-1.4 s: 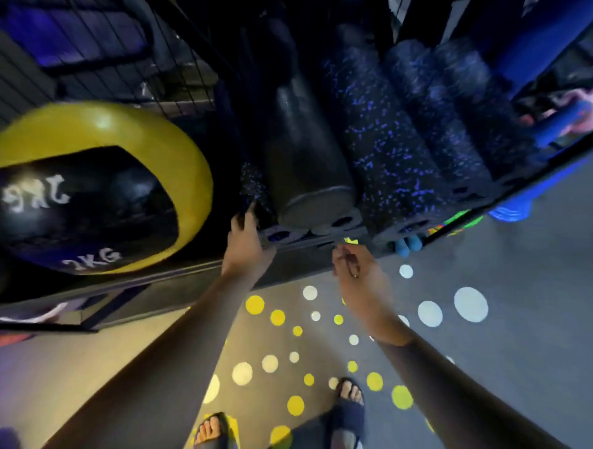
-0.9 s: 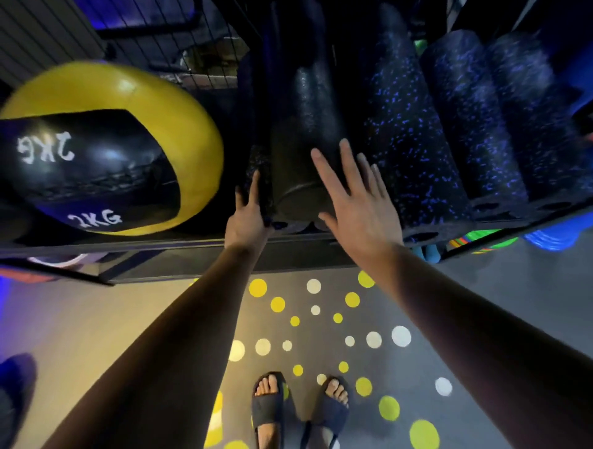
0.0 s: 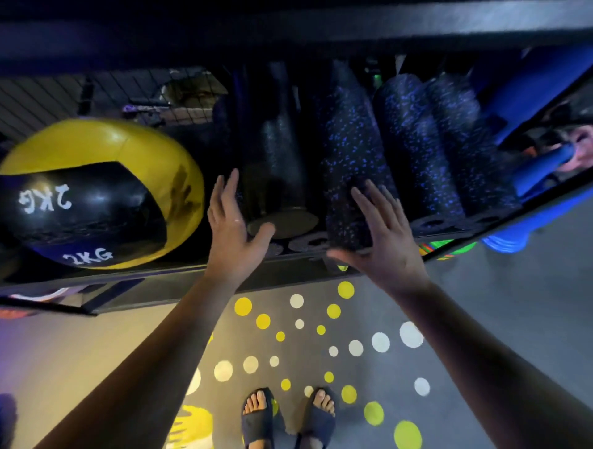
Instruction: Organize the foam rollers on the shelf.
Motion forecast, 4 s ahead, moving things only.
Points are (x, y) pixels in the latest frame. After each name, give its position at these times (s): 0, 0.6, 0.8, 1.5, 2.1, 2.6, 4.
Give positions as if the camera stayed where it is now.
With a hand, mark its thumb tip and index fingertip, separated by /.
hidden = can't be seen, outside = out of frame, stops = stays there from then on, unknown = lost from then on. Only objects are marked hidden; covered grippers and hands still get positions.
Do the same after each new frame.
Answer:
long blue-speckled foam roller: (354, 157) (351, 146) (348, 145) (349, 148) (361, 150) (356, 134) (357, 138)
blue-speckled foam roller: (419, 153) (419, 153) (419, 153) (419, 153) (419, 153) (434, 152) (453, 161)
left hand: (270, 220)/(233, 174) (319, 197)/(276, 147) (319, 197)/(276, 147) (319, 198)/(277, 146) (397, 161)/(360, 130) (402, 182)/(367, 131) (399, 183)/(369, 131)
right hand: (331, 248)/(361, 189) (378, 218)/(381, 163) (369, 210)/(373, 157) (374, 214)/(377, 161) (439, 243)/(461, 221) (437, 196)/(426, 216) (492, 190)/(478, 213)

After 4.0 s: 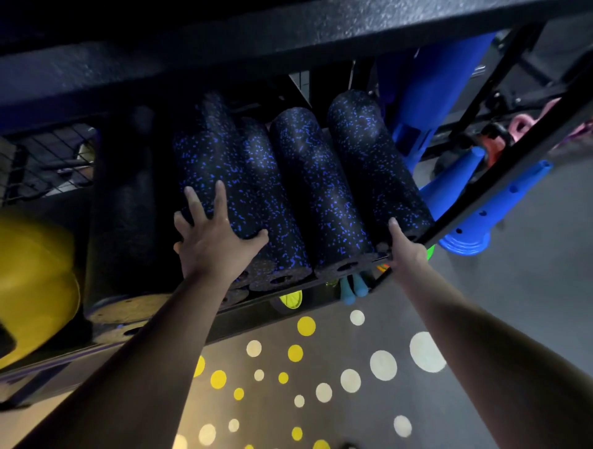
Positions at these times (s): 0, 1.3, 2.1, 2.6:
long blue-speckled foam roller: (215, 185) (198, 186) stops
blue-speckled foam roller: (379, 169) (371, 179) stops
right hand: (389, 214)/(392, 237) (377, 239)/(388, 256) (336, 266)/(360, 270) (337, 267)/(350, 273)

